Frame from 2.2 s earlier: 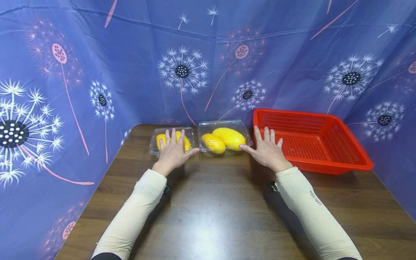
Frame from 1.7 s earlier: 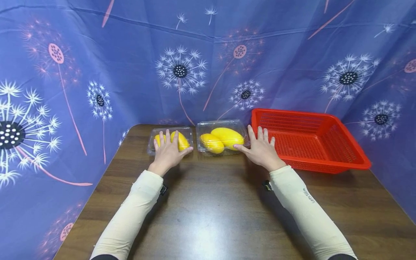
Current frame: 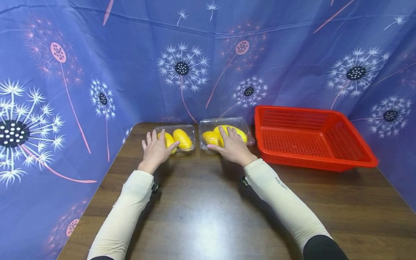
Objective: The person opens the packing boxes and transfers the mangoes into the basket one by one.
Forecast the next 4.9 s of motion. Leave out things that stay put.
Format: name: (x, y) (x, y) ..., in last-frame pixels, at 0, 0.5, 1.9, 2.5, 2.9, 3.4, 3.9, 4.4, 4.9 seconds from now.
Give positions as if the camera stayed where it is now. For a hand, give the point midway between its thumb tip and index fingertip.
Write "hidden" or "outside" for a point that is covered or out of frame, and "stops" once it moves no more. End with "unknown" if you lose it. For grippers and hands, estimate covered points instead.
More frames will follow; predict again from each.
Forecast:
left hand: (174, 135) (165, 134) (158, 133) (158, 135) (158, 137) (157, 138) (155, 140) stops
right hand: (217, 136) (209, 133) (184, 137) (181, 142) (183, 142) (185, 140) (187, 134) stops

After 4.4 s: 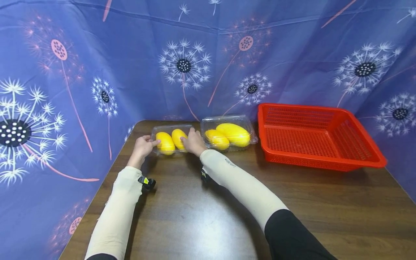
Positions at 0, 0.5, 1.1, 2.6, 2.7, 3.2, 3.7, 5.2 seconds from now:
clear plastic clamshell box of mangoes: (172, 140) (171, 141) (171, 139) (184, 137) (185, 137) (190, 141) (198, 146) (216, 166)
left hand: (156, 138) (155, 139) (154, 137) (161, 136) (161, 136) (166, 138) (174, 144) (194, 161)
right hand: (189, 133) (188, 135) (189, 131) (208, 129) (208, 129) (215, 132) (225, 138) (245, 162)

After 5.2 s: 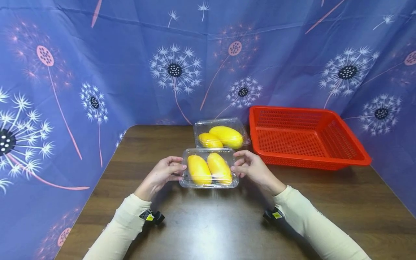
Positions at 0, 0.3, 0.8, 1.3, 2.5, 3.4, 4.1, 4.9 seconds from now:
left hand: (187, 165) (188, 167) (189, 169) (190, 172) (190, 182) (190, 188) (194, 197) (214, 197)
right hand: (237, 163) (238, 165) (239, 169) (239, 172) (241, 180) (239, 196) stops

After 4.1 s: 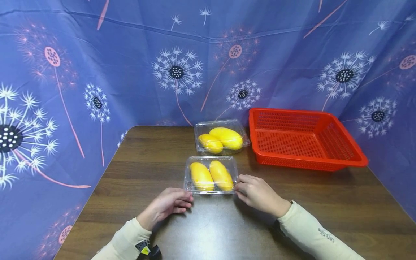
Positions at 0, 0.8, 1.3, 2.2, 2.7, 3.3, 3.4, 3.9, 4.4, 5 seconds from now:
left hand: (195, 196) (214, 196) (232, 196) (235, 196) (235, 196) (236, 195) (236, 195) (236, 195) (235, 194) (226, 191)

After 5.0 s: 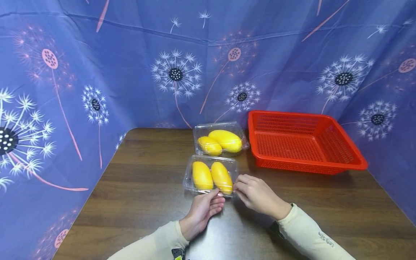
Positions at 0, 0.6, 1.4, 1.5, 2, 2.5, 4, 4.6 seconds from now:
left hand: (225, 194) (213, 192) (205, 191) stops
right hand: (239, 193) (239, 191) (237, 194) (233, 193) (219, 192) (216, 193) (215, 188) (213, 187)

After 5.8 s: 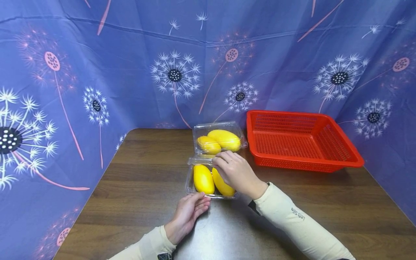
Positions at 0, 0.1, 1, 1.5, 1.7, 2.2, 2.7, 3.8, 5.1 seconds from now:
left hand: (208, 196) (208, 196) (207, 196) (205, 196) (201, 196) (191, 189) (192, 178) (196, 176) (195, 186)
right hand: (217, 164) (217, 164) (218, 165) (218, 165) (218, 165) (218, 166) (219, 167) (220, 165) (222, 130)

